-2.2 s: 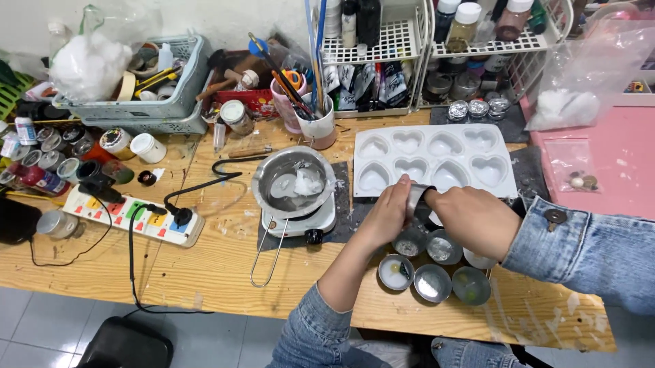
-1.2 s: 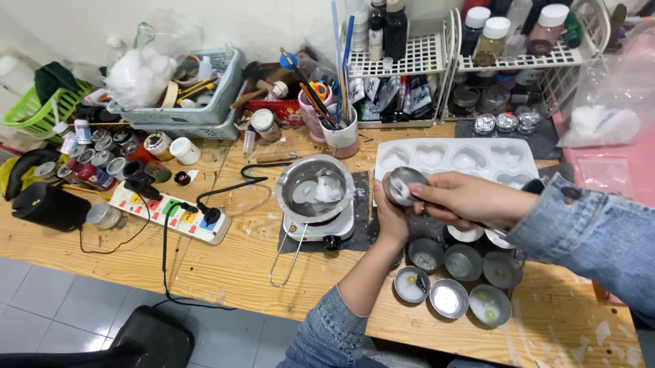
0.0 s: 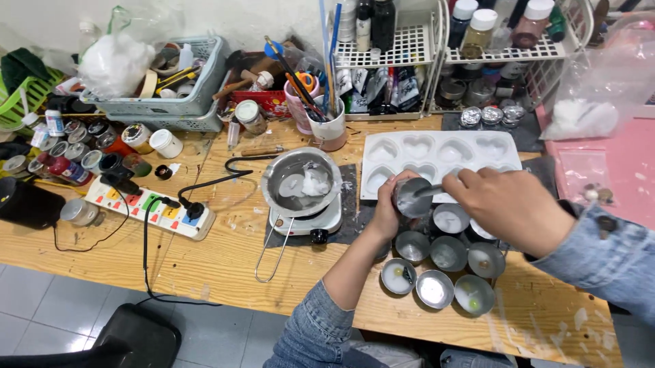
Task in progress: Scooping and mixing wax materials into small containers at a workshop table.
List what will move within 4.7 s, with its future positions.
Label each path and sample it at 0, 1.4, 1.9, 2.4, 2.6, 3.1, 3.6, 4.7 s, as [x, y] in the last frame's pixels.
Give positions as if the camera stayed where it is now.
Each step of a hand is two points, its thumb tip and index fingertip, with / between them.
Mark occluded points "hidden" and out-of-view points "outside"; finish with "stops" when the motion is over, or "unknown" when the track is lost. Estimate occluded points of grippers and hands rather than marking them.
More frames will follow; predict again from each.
metal spoon: [430, 190] [412, 183] [419, 191] [426, 198] [429, 199] [429, 203] [390, 168] [438, 204]
small round metal tin: [412, 197] [410, 196] [412, 205] [420, 211] [422, 211] [420, 207] [400, 189] [423, 205]
left hand: [391, 174]/[420, 187] [388, 177]/[409, 185] [398, 182]/[419, 190] [411, 187]/[422, 199] [414, 189]/[425, 200] [413, 182]/[421, 191] [378, 175]/[404, 191] [405, 184]/[429, 193]
right hand: [471, 197]/[455, 181] [438, 187]/[444, 187] [437, 196]/[447, 193] [444, 207]/[449, 206] [430, 211]/[451, 214] [423, 206]/[440, 233] [391, 170]/[409, 198] [476, 209]/[464, 193]

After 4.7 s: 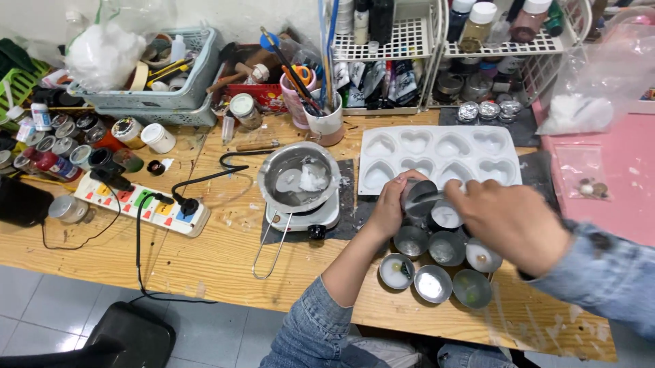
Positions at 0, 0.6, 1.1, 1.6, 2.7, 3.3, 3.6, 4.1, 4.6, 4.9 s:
metal spoon: [434, 197] [432, 197] [431, 197] [428, 194] [320, 162] [432, 166] [453, 189] [479, 183] [497, 178] [478, 189]
small round metal tin: [419, 198] [423, 205] [422, 202] [417, 195] hidden [403, 200] [411, 198] [446, 204] [415, 199] [416, 203]
left hand: [401, 177]/[425, 186] [412, 179]/[422, 201] [412, 178]/[424, 194] [399, 177]/[423, 180] [400, 181]/[395, 163] [376, 181]/[402, 176] [385, 185]/[415, 177] [445, 227]/[457, 180] [409, 217]/[404, 198] [399, 217]/[408, 206]
right hand: [472, 202]/[460, 185] [448, 212]/[451, 209] [430, 209]/[435, 214] [421, 197]/[430, 224] [319, 173]/[325, 146] [435, 178]/[436, 158] [471, 198]/[467, 179] [470, 202]/[462, 187] [493, 194]/[490, 186] [478, 204]/[477, 194]

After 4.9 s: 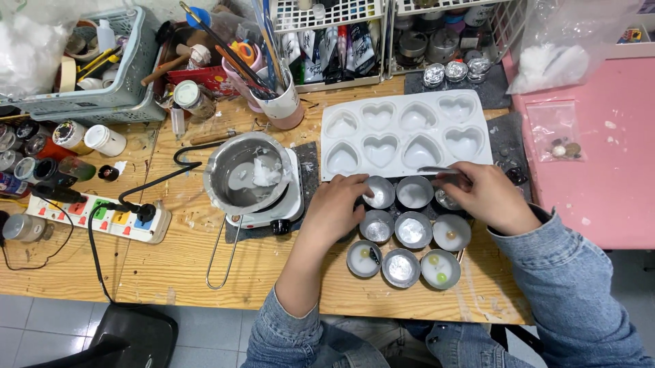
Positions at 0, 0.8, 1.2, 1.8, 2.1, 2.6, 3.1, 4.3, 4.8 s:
metal spoon: [442, 171] [450, 167] [473, 178] [456, 174] [467, 160] [473, 157] [473, 156] [462, 164] [456, 160]
small round metal tin: [414, 192] [430, 186] [452, 205] [432, 207] [464, 197] [517, 220] [490, 228] [422, 243] [429, 211]
left hand: [359, 211]/[367, 198] [394, 181]/[394, 169] [434, 213]/[430, 184] [428, 206]/[419, 182] [377, 169]/[371, 157] [379, 148]/[380, 150] [371, 150]/[361, 145] [374, 178]/[368, 164] [399, 171]/[418, 173]
right hand: [443, 188]/[443, 176] [439, 180]/[444, 172] [448, 183]/[456, 179] [440, 186]/[445, 180] [454, 176]/[455, 166] [457, 174]/[463, 168] [461, 177]/[462, 169] [443, 179]/[444, 171] [456, 171]/[447, 165]

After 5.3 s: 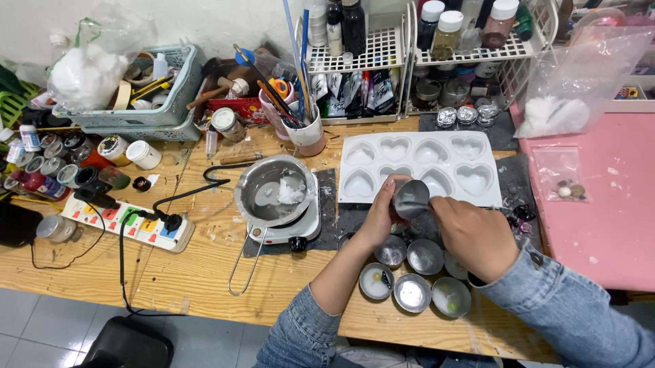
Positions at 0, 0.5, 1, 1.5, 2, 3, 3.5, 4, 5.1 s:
metal spoon: [422, 203] [402, 199] [402, 204] [403, 202] [410, 209] [277, 171] [355, 170] [389, 199] hidden
small round metal tin: [410, 199] [396, 200] [396, 203] [397, 205] [400, 209] [379, 194] [369, 187] [385, 202] [393, 204]
left hand: [389, 180]/[410, 184] [373, 180]/[399, 187] [372, 182]/[397, 189] [377, 184]/[400, 190] [384, 181]/[407, 198] [367, 181]/[372, 168] [342, 174]/[376, 181] [364, 179]/[389, 193] [377, 189]/[396, 191]
right hand: [439, 215]/[437, 206] [426, 215]/[427, 210] [422, 222]/[421, 216] [422, 221]/[422, 214] [428, 229]/[424, 221] [271, 189]/[303, 166] [367, 175]/[378, 170] [411, 207]/[413, 205] [403, 213]/[414, 222]

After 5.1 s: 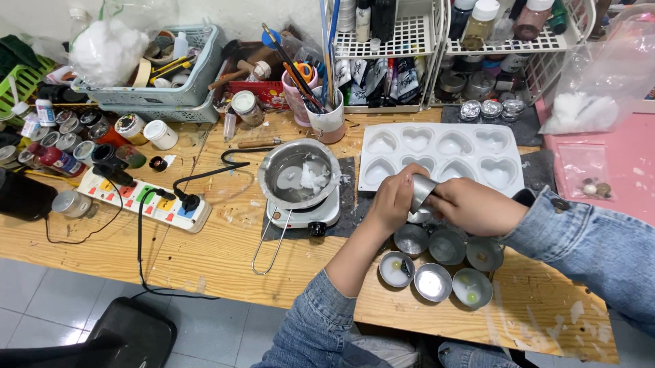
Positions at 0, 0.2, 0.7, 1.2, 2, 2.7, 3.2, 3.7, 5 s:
metal spoon: hidden hidden [343, 152] [326, 141] [403, 183] [420, 191] [416, 194] hidden [426, 180]
small round metal tin: [422, 191] [420, 190] [397, 182] [393, 178] [399, 186] [415, 200] [415, 203] [417, 195] [413, 183]
left hand: [407, 175]/[424, 178] [405, 179]/[420, 172] [370, 168]/[392, 174] [366, 161]/[399, 161] [374, 176]/[399, 169] [405, 172]/[418, 191] [412, 180]/[425, 193] [403, 173]/[421, 182] [395, 167]/[416, 171]
right hand: [429, 201]/[439, 211] [427, 201]/[437, 222] [341, 159]/[363, 173] [349, 145]/[333, 129] [431, 194]/[430, 189] [440, 204]/[435, 198] [439, 208]/[434, 202] [434, 210]/[436, 210] [422, 190]/[438, 210]

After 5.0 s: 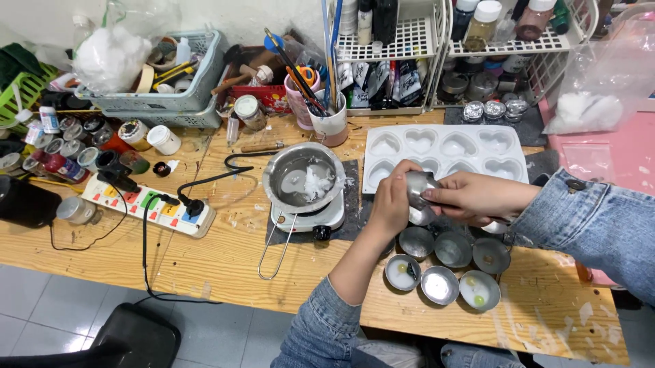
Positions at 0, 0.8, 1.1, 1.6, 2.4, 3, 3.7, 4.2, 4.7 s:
metal spoon: [432, 185] [324, 154] [341, 149] [317, 154] [435, 186] [435, 185] [434, 188] [434, 190] hidden
small round metal tin: [419, 188] [412, 187] [410, 187] [413, 187] [418, 187] [422, 185] [424, 196] [425, 193] [434, 197]
left hand: [401, 172]/[421, 176] [394, 169]/[413, 177] [384, 164]/[412, 177] [402, 173]/[410, 165] [392, 165]/[423, 175] [398, 166]/[425, 178] [413, 178]/[425, 185] [408, 171]/[431, 190] [421, 183]/[436, 184]
right hand: [428, 195]/[444, 215] [322, 170]/[347, 151] [331, 165]/[370, 151] [307, 173]/[352, 155] [462, 190]/[468, 188] [464, 194]/[467, 192] [453, 207]/[450, 199] [438, 204]/[438, 199] [436, 205]/[449, 227]

